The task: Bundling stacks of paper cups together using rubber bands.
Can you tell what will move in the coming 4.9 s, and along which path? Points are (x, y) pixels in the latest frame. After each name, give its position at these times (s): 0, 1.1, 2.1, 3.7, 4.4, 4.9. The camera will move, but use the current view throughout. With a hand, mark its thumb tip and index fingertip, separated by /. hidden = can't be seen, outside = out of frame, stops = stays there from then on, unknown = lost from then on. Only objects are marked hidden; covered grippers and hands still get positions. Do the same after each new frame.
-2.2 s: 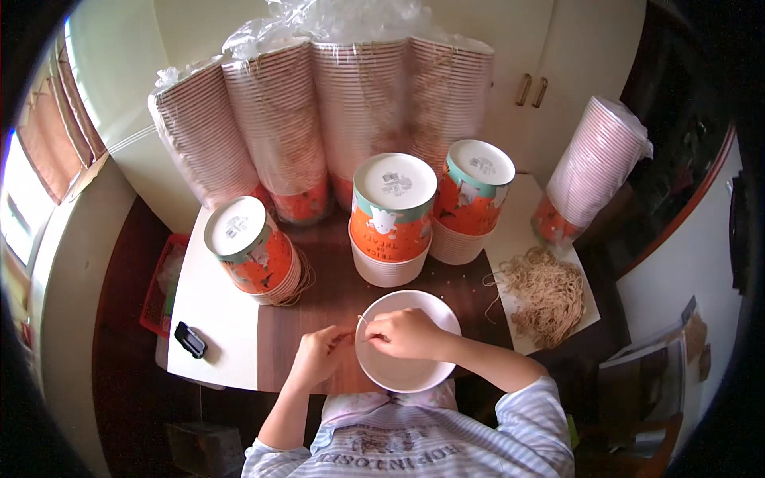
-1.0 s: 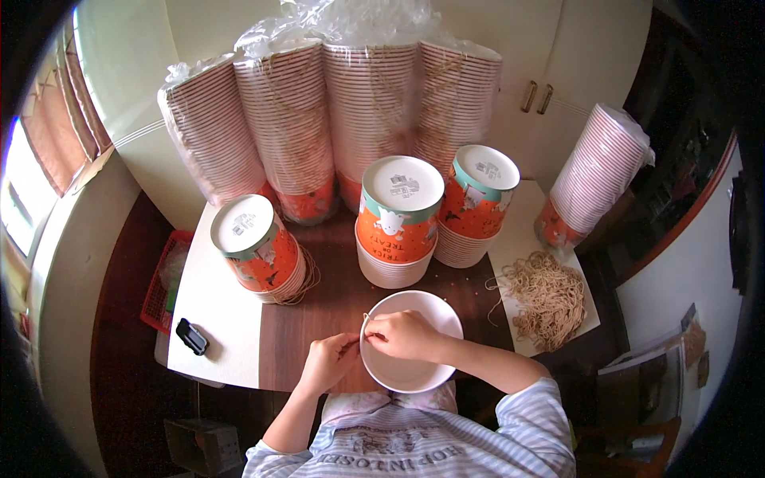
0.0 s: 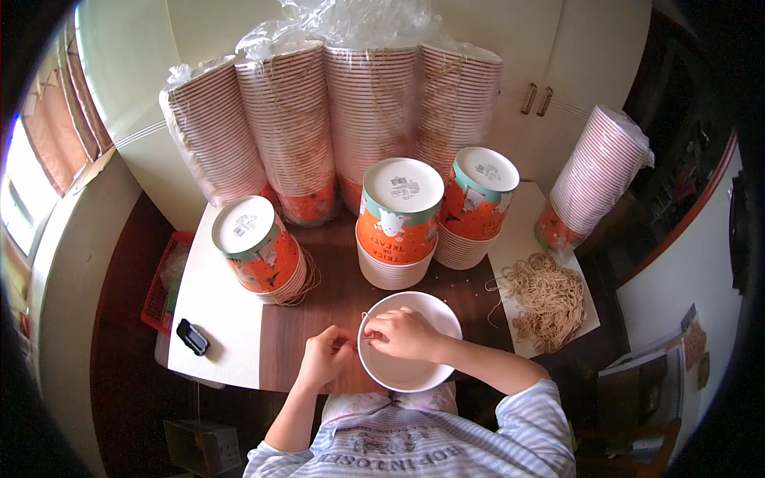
piece of tan twine: (362, 325) (382, 326) (372, 329) (352, 323) stops
left hand: (349, 344)/(349, 338) (366, 338)/(369, 327) (358, 333)/(356, 335) (354, 344)/(352, 337) stops
right hand: (371, 339)/(370, 334) (393, 337)/(397, 334) (380, 351)/(383, 347) (358, 338)/(363, 331) (361, 336)/(364, 332) (364, 333)/(364, 327)

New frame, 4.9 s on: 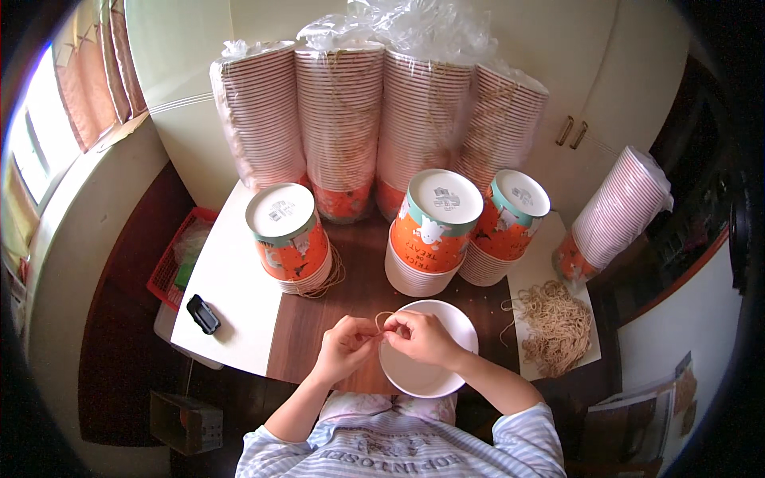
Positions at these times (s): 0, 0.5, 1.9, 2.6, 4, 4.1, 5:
orange Halloween paper bucket with white interior: (429, 349) (426, 351) (427, 351) (427, 350) (425, 351) (423, 352) (432, 327)
piece of tan twine: (380, 321) (382, 336) (384, 340) (384, 344) (385, 342) (382, 347) (387, 380)
left hand: (376, 339)/(373, 330) (372, 342)/(369, 323) (370, 330)/(367, 329) (379, 347)/(377, 346) (377, 342)/(375, 338) (374, 344)/(371, 339) (367, 383)/(362, 376)
right hand: (386, 334)/(387, 329) (393, 341)/(390, 327) (392, 341)/(390, 338) (395, 342)/(394, 339) (395, 351)/(396, 349) (393, 356)/(395, 353) (387, 406)/(391, 405)

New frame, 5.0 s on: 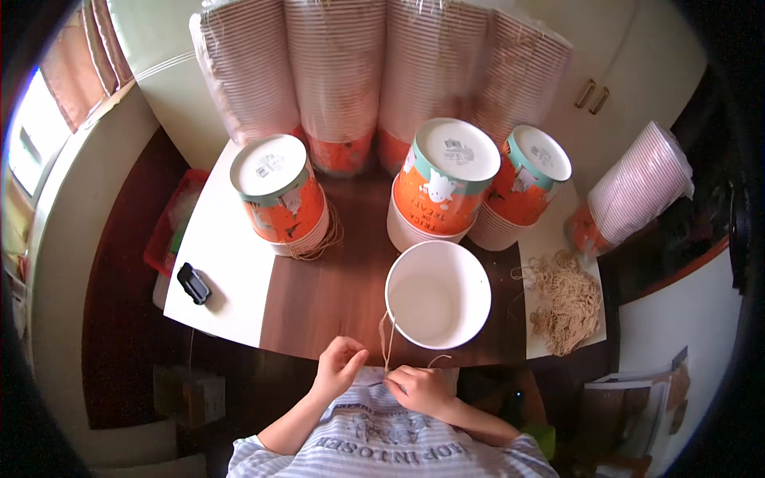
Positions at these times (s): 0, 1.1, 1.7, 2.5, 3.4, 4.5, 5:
orange Halloween paper bucket with white interior: (438, 295) (429, 304) (433, 292) (434, 281) (432, 299) (433, 315) (431, 313)
piece of tan twine: (387, 353) (394, 368) (394, 358) (397, 351) (500, 340) (456, 301) (446, 282)
left hand: (366, 355)/(361, 347) (382, 346)/(384, 347) (389, 327)/(392, 330) (401, 320)/(402, 324) (395, 352)/(410, 341) (399, 299)/(400, 292) (395, 271)/(395, 266)
right hand: (387, 381)/(391, 379) (392, 403)/(392, 401) (392, 408)/(394, 406) (406, 401)/(406, 398) (556, 350)/(528, 335) (414, 302)/(413, 289) (412, 274)/(414, 272)

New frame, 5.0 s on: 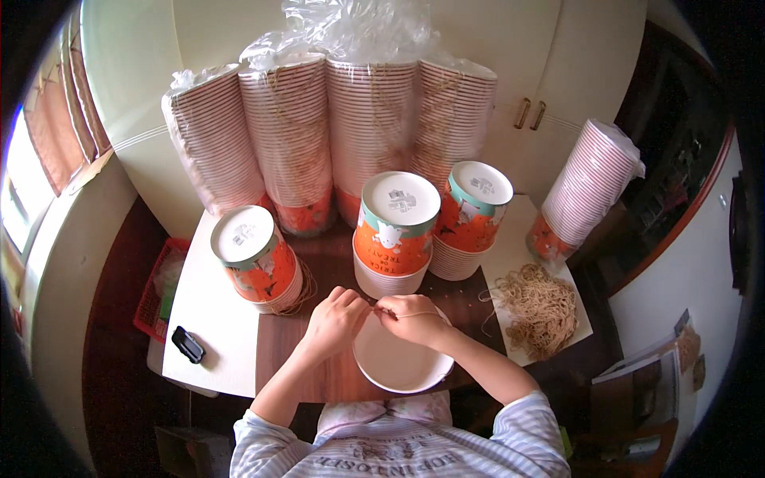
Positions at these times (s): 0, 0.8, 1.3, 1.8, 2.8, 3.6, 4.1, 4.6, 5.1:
orange Halloween paper bucket with white interior: (404, 344) (404, 345) (415, 343) (422, 325) stops
piece of tan twine: (412, 314) (410, 315) (411, 315) (409, 328) (406, 333) (416, 317) (420, 319) stops
left hand: (365, 312)/(364, 308) (365, 314)/(370, 309) (361, 338)/(365, 330) (345, 342)/(349, 350) (380, 336)/(381, 337) (376, 355)/(369, 330) (375, 359)/(373, 347) (370, 352)/(372, 343) (378, 353)/(380, 345)
right hand: (380, 313)/(382, 311) (380, 314)/(378, 313) (378, 331)/(374, 329) (405, 341)/(385, 318) (399, 342)/(400, 338) (384, 354)/(382, 334) (385, 350)/(390, 331) stops

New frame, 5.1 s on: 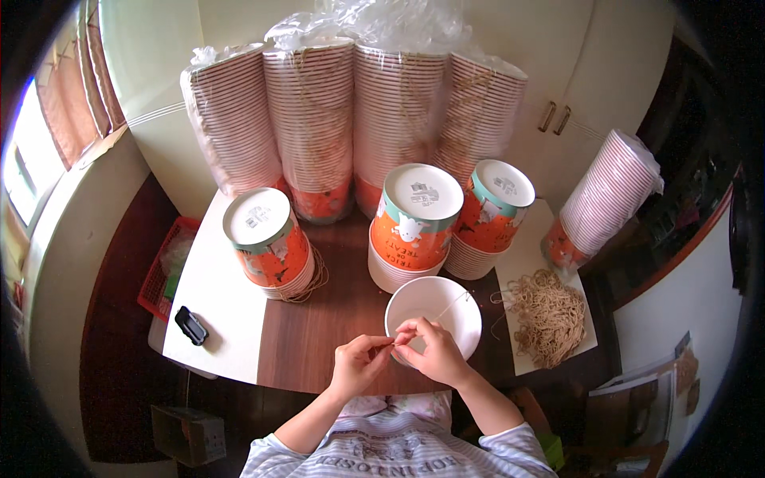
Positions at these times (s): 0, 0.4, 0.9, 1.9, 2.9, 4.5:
right hand: (398, 346)/(403, 330) (399, 346)/(402, 335) (395, 350)/(395, 344) (399, 342)/(399, 339) (399, 344)/(401, 342) (399, 350)/(399, 348)

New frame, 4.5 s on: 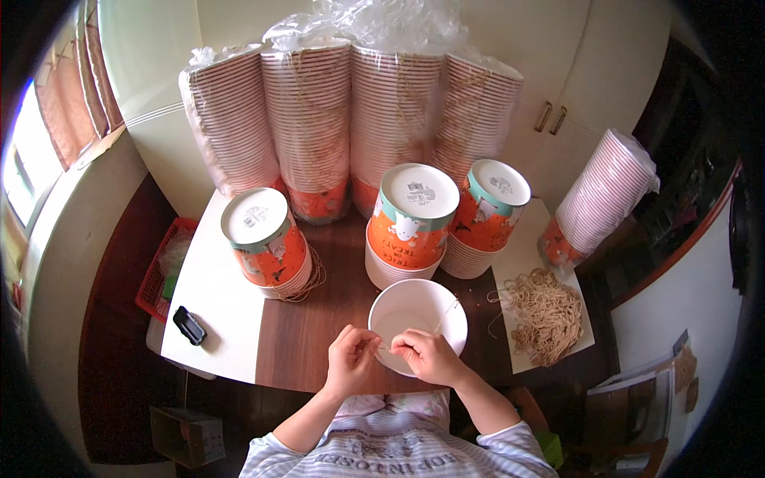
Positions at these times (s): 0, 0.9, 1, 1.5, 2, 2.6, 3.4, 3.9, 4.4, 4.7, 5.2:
orange Halloween paper bucket with white interior: (417, 327) (408, 323) (407, 322) (402, 322) (389, 307) (392, 312) (405, 310) (408, 309) (369, 380) (321, 333) (255, 202)
piece of tan twine: (436, 326) (419, 333) (418, 333) (414, 339) (421, 330) (411, 331) (415, 330) (427, 327) (393, 358) (309, 270) (273, 254)
left hand: (378, 341)/(375, 340) (369, 371)/(375, 373) (369, 369)/(375, 370) (360, 361)/(365, 364) (367, 354)/(370, 357) (361, 349)/(365, 354) (371, 343)/(375, 349) (359, 337)/(359, 339) (320, 350)/(325, 333) (251, 301)/(260, 301) (223, 221)/(225, 222)
right hand: (396, 348)/(397, 346) (382, 381)/(382, 381) (383, 382)/(384, 382) (387, 388)/(388, 392) (400, 373)/(399, 368) (382, 381)/(385, 383) (384, 382)/(390, 385) (399, 371)/(404, 367) (413, 352)/(415, 347) (362, 275)/(360, 284) (303, 200)/(297, 204)

